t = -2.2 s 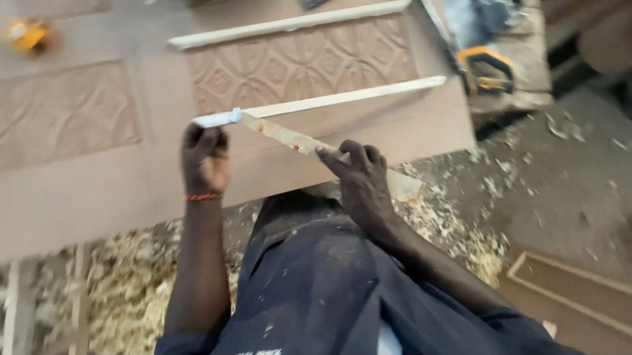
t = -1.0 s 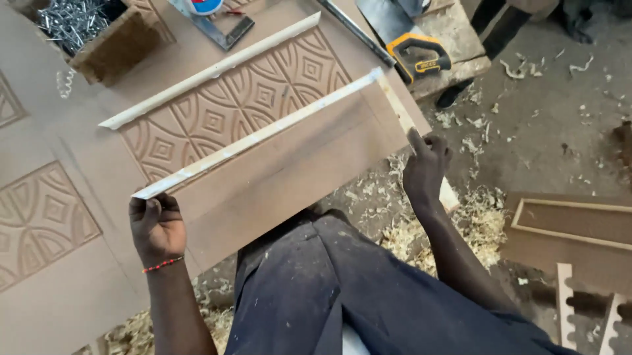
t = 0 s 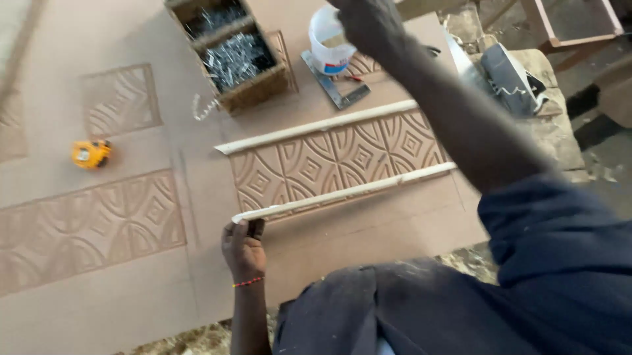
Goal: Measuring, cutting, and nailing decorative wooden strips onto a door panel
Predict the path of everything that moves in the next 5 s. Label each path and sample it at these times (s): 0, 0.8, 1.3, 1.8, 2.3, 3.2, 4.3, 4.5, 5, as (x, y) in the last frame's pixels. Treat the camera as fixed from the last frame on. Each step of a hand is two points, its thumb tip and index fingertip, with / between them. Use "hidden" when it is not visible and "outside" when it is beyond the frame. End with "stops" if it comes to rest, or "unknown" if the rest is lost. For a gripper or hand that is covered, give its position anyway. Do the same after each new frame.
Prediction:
pale mitred wooden strip: (346, 193) (346, 197) (332, 222) (332, 220) (349, 210) (352, 207) (361, 192) (358, 195) (359, 197)
flat wooden glue spreader: (348, 35) hidden hidden hidden hidden hidden hidden hidden (383, 31)
black claw hammer: (464, 115) (464, 115) (464, 115) (464, 115) (464, 115) (464, 115) (464, 115) (464, 115) (446, 88)
left hand: (242, 220)/(240, 220) (236, 231)/(233, 238) (302, 229)/(297, 228) (336, 214)/(336, 212) (346, 208)/(344, 205) (346, 206)/(344, 202) (366, 160)/(368, 156) (363, 158)/(370, 154) (370, 161)/(370, 163)
right hand: (349, 23)/(342, 12) (417, 182)/(418, 175) (394, 210)/(397, 203) (451, 184)/(457, 175) (463, 174)/(464, 172) (461, 172)/(465, 175) (471, 167)/(477, 168) (476, 167)/(480, 166) (460, 122)/(466, 112)

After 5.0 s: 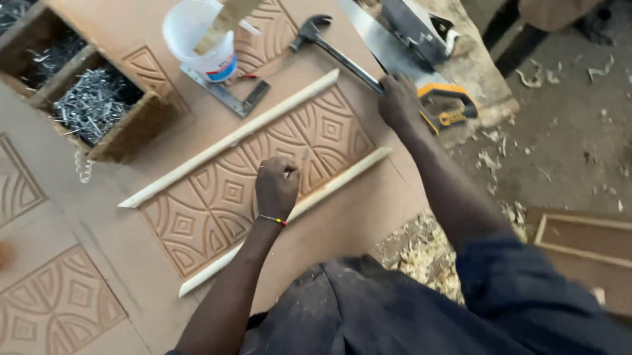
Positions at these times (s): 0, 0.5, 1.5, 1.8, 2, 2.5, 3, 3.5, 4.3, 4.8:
pale mitred wooden strip: (294, 212) (294, 212) (304, 212) (301, 212) (298, 212) (301, 212) (304, 205) (308, 201) (313, 196) (303, 205)
black claw hammer: (352, 65) (427, 140) (425, 203) (423, 197) (420, 197) (424, 190) (429, 159) (430, 155) (430, 159) (429, 182)
small steel nail: (291, 172) (368, 152) (388, 152) stops
left hand: (295, 170)/(295, 172) (369, 155)/(368, 148) (387, 151)/(391, 144) (387, 153)/(389, 139) (386, 153)/(387, 138) (389, 152)/(386, 137) (380, 160)/(374, 144) (376, 160)/(374, 147) (377, 154)/(373, 148) (378, 160)/(372, 152)
right hand: (379, 95)/(382, 83) (423, 182)/(438, 157) (421, 243)/(433, 222) (421, 239)/(434, 217) (422, 239)/(432, 217) (420, 231)/(432, 209) (421, 189)/(434, 171) (420, 184)/(434, 169) (422, 189)/(434, 174) (426, 215)/(440, 194)

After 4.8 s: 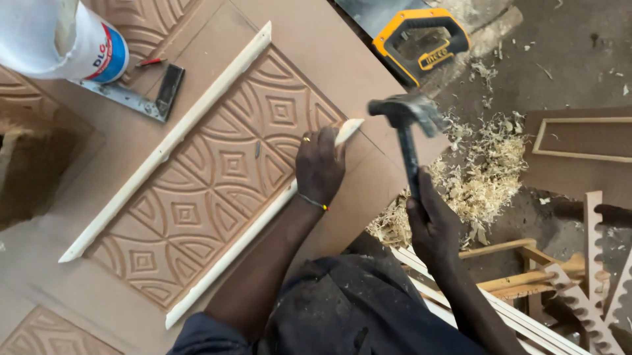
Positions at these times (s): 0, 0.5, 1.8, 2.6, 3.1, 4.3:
black claw hammer: (410, 161) (419, 170) (407, 191) (438, 232) (421, 246) (386, 256)
small steel nail: (258, 150) (258, 150) hidden (258, 140) (260, 224) hidden
left hand: (345, 140)/(335, 133) (346, 143)/(338, 133) (298, 145)/(296, 142) (263, 149)/(258, 149) (262, 222)/(257, 226) (343, 266)/(339, 248)
right hand: (410, 202)/(424, 175) (411, 211)/(418, 185) (406, 231)/(415, 204) (431, 252)/(446, 230) (420, 271)/(427, 245) (379, 285)/(384, 269)

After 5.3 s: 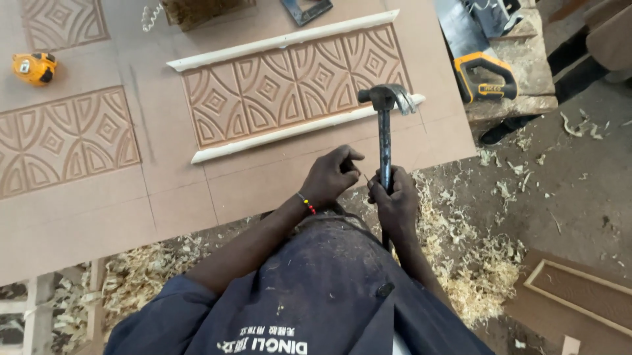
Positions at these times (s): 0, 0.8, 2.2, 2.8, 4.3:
black claw hammer: (385, 153) (389, 159) (357, 152) (391, 128) (393, 107)
small steel nail: (365, 177) (320, 108) hidden hidden hidden
left hand: (358, 176)/(362, 159) (321, 115)/(320, 101) (327, 123)/(323, 113) (280, 113)/(281, 108) (298, 133)/(298, 127)
right hand: (372, 180)/(379, 173) (379, 181)/(385, 175) (358, 175)/(357, 154) (377, 137)/(380, 129) (383, 112)/(384, 114)

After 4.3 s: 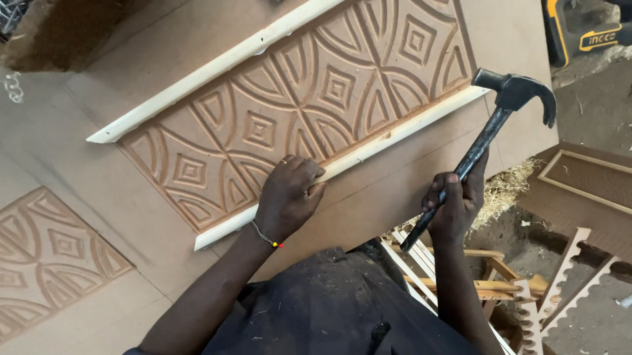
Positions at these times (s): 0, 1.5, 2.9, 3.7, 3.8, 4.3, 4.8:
black claw hammer: (472, 156) (431, 225) (400, 218) (362, 229) (359, 228) (344, 246) (318, 248)
left hand: (321, 183)/(320, 175) (325, 184)/(318, 178) (367, 227)/(373, 205) (357, 256)/(355, 249) (355, 250)/(353, 248) (244, 247)/(247, 242) (206, 246)/(205, 246)
right hand: (456, 167)/(455, 164) (413, 255)/(427, 238) (381, 243)/(396, 225) (365, 256)/(364, 240) (362, 257)/(360, 240) (349, 272)/(349, 256) (330, 273)/(327, 251)

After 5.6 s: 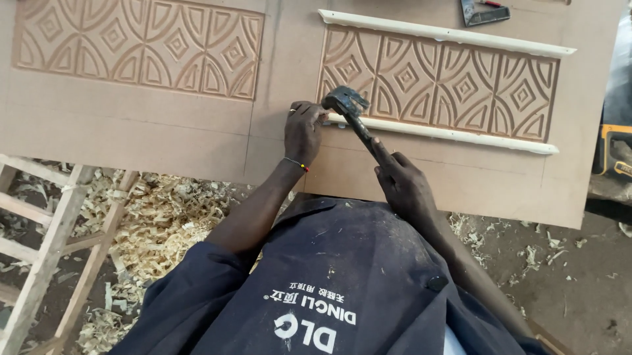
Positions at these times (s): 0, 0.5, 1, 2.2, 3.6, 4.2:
black claw hammer: (375, 148) (390, 136) (404, 131) (366, 147) (366, 146) (416, 96)
left hand: (327, 114)/(326, 114) (315, 117)/(318, 104) (313, 119)/(315, 104) stops
right hand: (378, 169)/(372, 144) (390, 162)/(391, 139) (403, 153)/(413, 128) (374, 167)/(367, 141) (369, 167)/(363, 143) (415, 112)/(415, 85)

